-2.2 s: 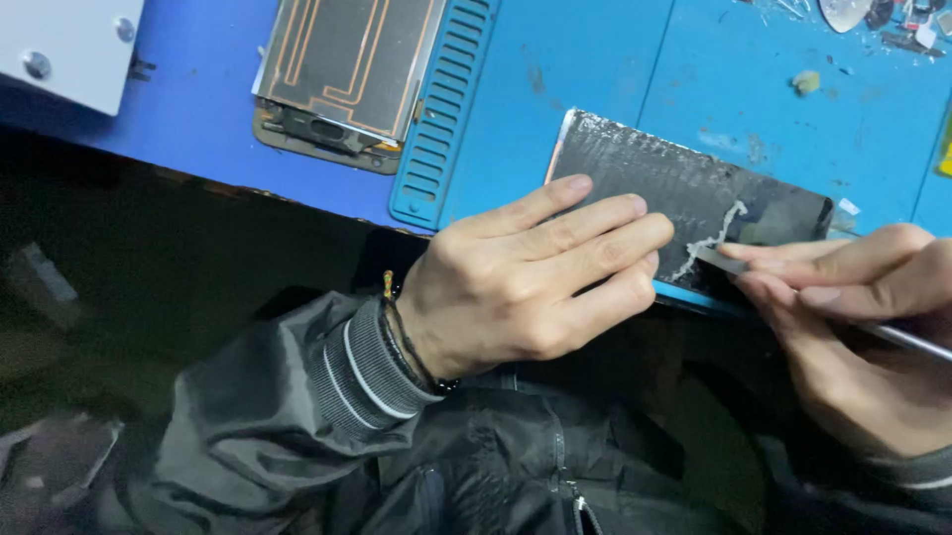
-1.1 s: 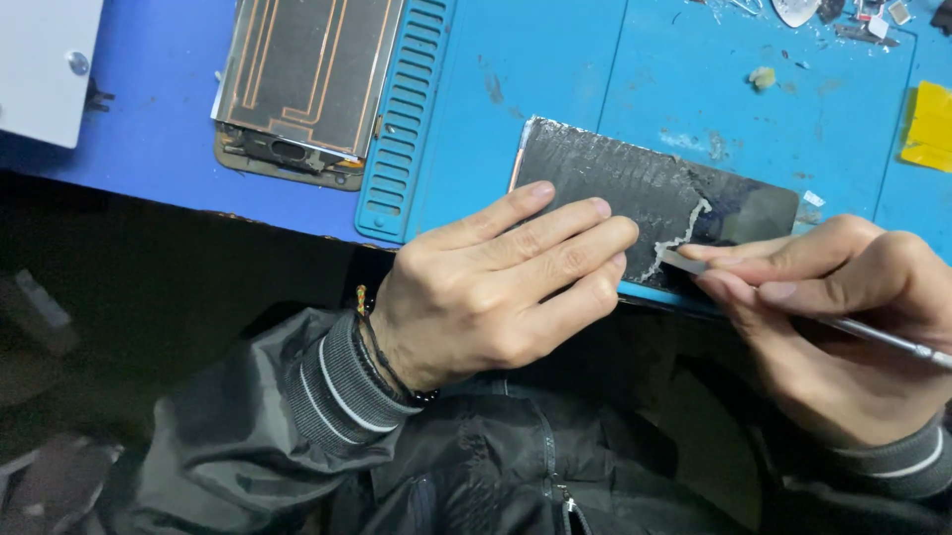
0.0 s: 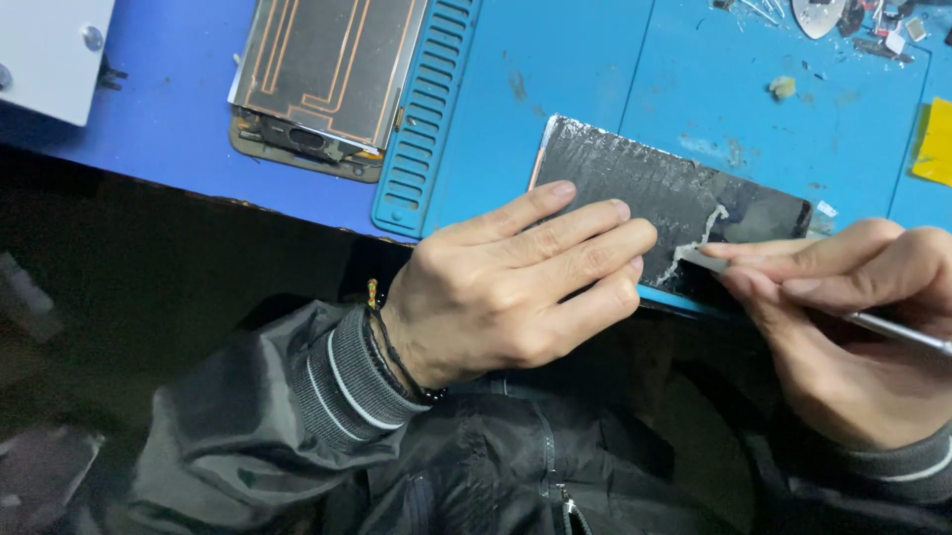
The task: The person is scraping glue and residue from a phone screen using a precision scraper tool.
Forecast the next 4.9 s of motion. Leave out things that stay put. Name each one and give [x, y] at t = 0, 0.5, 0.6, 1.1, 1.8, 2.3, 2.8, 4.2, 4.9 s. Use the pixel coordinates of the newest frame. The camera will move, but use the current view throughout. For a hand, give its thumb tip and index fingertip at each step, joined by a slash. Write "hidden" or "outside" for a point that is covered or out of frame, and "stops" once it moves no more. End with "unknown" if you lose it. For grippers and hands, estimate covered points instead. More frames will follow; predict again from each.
metal precision scraper: [854, 315] [867, 324] [857, 312] [864, 321] [848, 323] [847, 317] [851, 314] [880, 331] [863, 320]
left hand: [625, 262]/[617, 270] [629, 260]/[617, 268] [625, 264]/[619, 268] [627, 260]/[615, 268] [618, 260]/[612, 268] [622, 266]/[614, 274] [618, 264]/[610, 272] [622, 273]/[609, 281] [613, 270]/[601, 283]
right hand: [733, 280]/[825, 284] [751, 281]/[834, 293] [732, 267]/[822, 287] [743, 279]/[804, 299] [733, 282]/[823, 301] [730, 273]/[821, 288] [728, 266]/[769, 294] [759, 277]/[802, 322] [742, 277]/[796, 303]

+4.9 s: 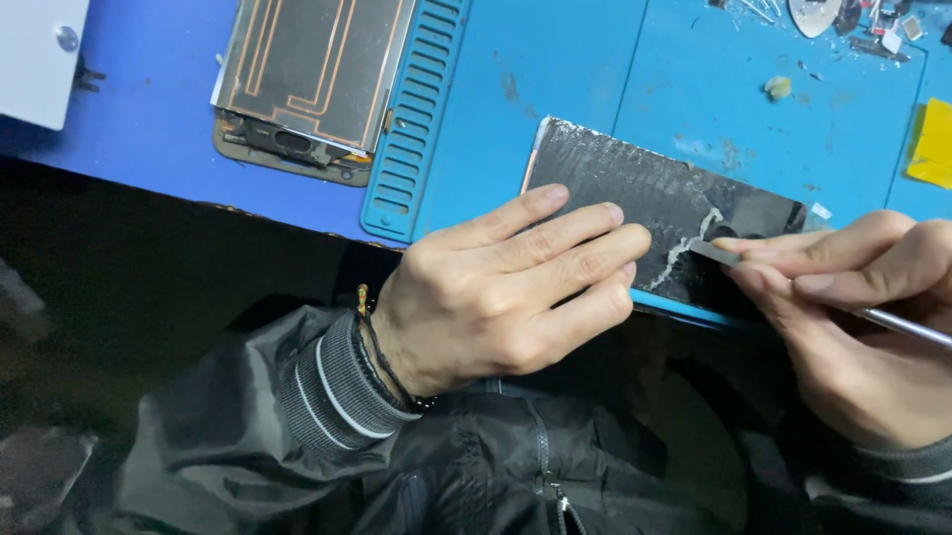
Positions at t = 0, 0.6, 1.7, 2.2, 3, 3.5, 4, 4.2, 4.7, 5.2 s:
metal precision scraper: [869, 314] [886, 320] [887, 309] [873, 316] [870, 316] [882, 320] [896, 328] [887, 325] [865, 308] [878, 314]
left hand: [618, 264]/[606, 277] [621, 262]/[604, 280] [610, 251]/[594, 269] [607, 249]/[589, 266] [618, 257]/[598, 270] [622, 253]/[601, 271] [619, 253]/[602, 267] [614, 253]/[604, 266] [613, 257]/[601, 270] [612, 249]/[596, 271]
right hand: [745, 269]/[801, 296] [765, 275]/[789, 302] [775, 280]/[809, 285] [751, 280]/[784, 282] [742, 264]/[773, 274] [753, 263]/[774, 276] [779, 276]/[779, 281] [772, 270]/[776, 284] [734, 254]/[771, 270] [761, 270]/[779, 296]

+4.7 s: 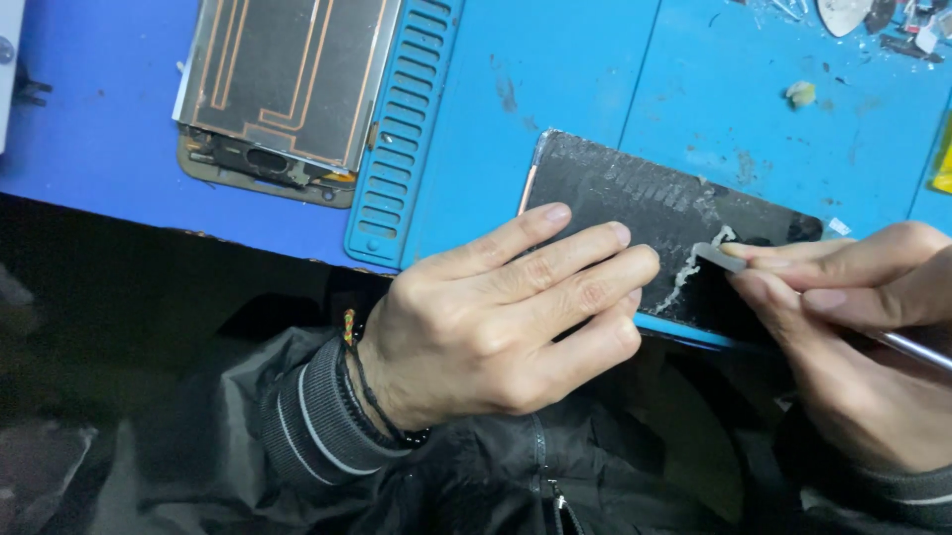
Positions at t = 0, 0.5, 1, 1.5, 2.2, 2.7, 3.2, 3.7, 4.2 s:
metal precision scraper: [887, 337] [899, 342] [897, 353] [887, 350] [891, 347] [893, 355] [893, 357] [883, 359] [871, 352]
right hand: [748, 272]/[787, 291] [775, 288]/[793, 316] [775, 292]/[791, 313] [757, 292]/[803, 333] [773, 298]/[780, 307] [770, 296]/[783, 315] [770, 297]/[803, 331] [763, 301]/[818, 335] [751, 294]/[803, 339]

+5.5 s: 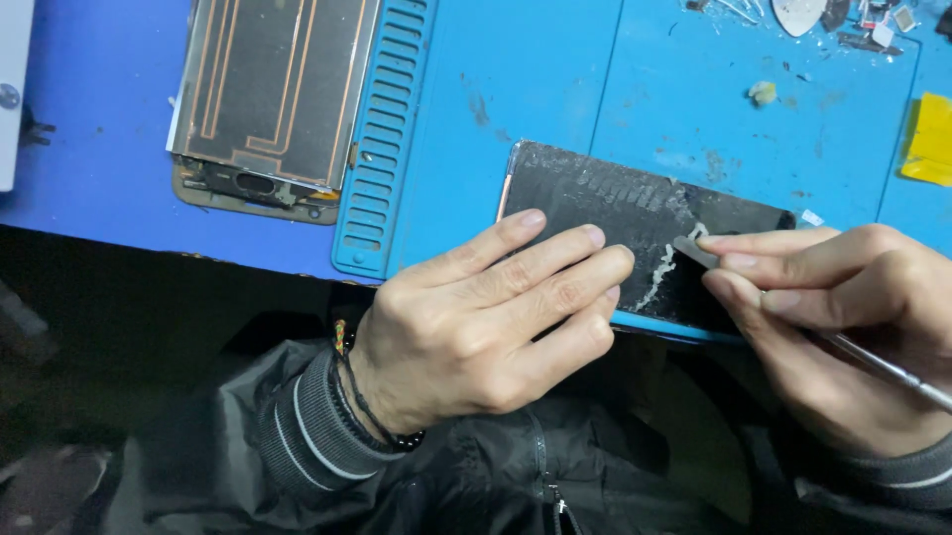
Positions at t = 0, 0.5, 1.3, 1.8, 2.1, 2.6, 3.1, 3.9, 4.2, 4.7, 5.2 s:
metal precision scraper: [836, 337] [934, 256] [878, 304] [882, 307] [892, 317] [883, 326] [848, 311] [848, 314] [862, 318] [850, 322] [852, 327]
left hand: [599, 283]/[593, 302] [614, 294]/[610, 312] [605, 298]/[613, 303] [604, 278]/[596, 296] [597, 284]/[591, 302] [605, 272]/[586, 300] [600, 277]/[585, 300] [600, 273]/[585, 301] [602, 275]/[583, 299] [602, 276]/[583, 304] [600, 283]/[583, 307]
right hand: [719, 286]/[806, 325] [873, 244]/[849, 243] [772, 293]/[849, 280] [757, 277]/[856, 278] [778, 279]/[875, 290] [768, 281]/[846, 293] [730, 278]/[819, 295] [735, 280]/[816, 289] [745, 280]/[833, 294] [731, 274]/[814, 296] [738, 282]/[816, 296]

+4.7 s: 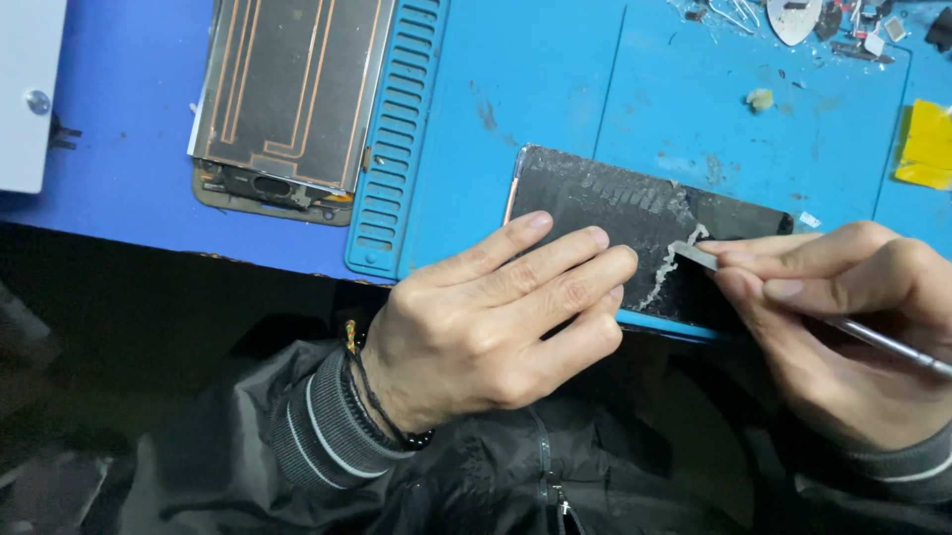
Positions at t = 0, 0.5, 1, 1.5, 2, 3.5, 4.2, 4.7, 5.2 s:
right hand: [727, 280]/[806, 298] [734, 287]/[808, 299] [730, 285]/[809, 303] [740, 293]/[818, 305] [731, 285]/[816, 313] [733, 277]/[802, 313] [722, 279]/[798, 318] [724, 277]/[804, 312] [731, 280]/[805, 299]

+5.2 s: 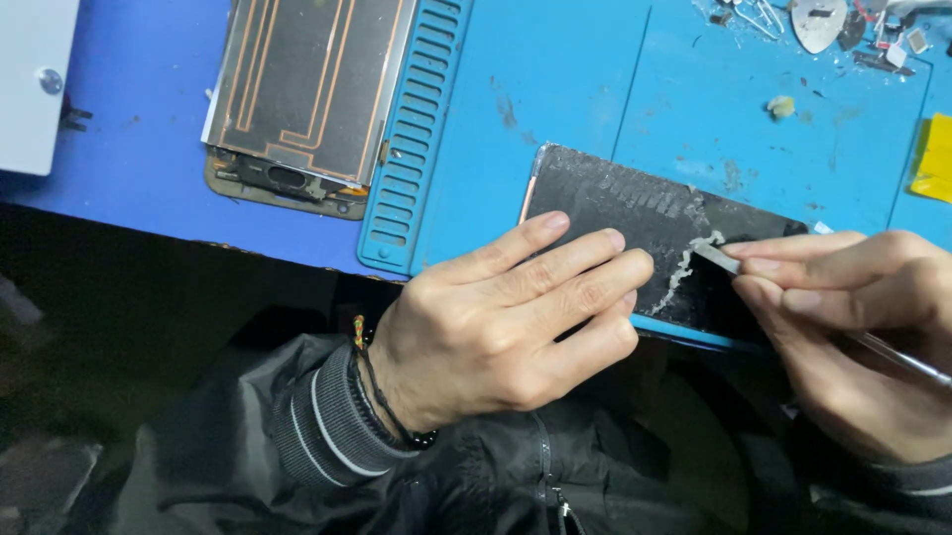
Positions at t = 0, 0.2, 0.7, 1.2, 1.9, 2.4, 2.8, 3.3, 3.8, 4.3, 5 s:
metal precision scraper: [860, 336] [880, 346] [864, 350] [857, 349] [859, 355] [857, 358] [851, 350] [859, 348] [860, 359] [855, 362] [844, 353]
left hand: [624, 295]/[604, 313] [623, 293]/[603, 312] [620, 295]/[604, 318] [623, 302]/[619, 311] [620, 300]/[622, 313] [620, 300]/[623, 308] [622, 302]/[624, 311] [624, 294]/[616, 311] [622, 297]/[614, 314] [617, 299]/[609, 316] [614, 303]/[606, 316]
right hand: [746, 289]/[821, 309] [781, 316]/[772, 301] [747, 306]/[832, 347] [741, 299]/[824, 355] [749, 301]/[829, 356] [749, 298]/[837, 361] [740, 290]/[814, 347] [748, 288]/[831, 333] [751, 295]/[837, 346] [748, 298]/[824, 355] [735, 288]/[805, 342]

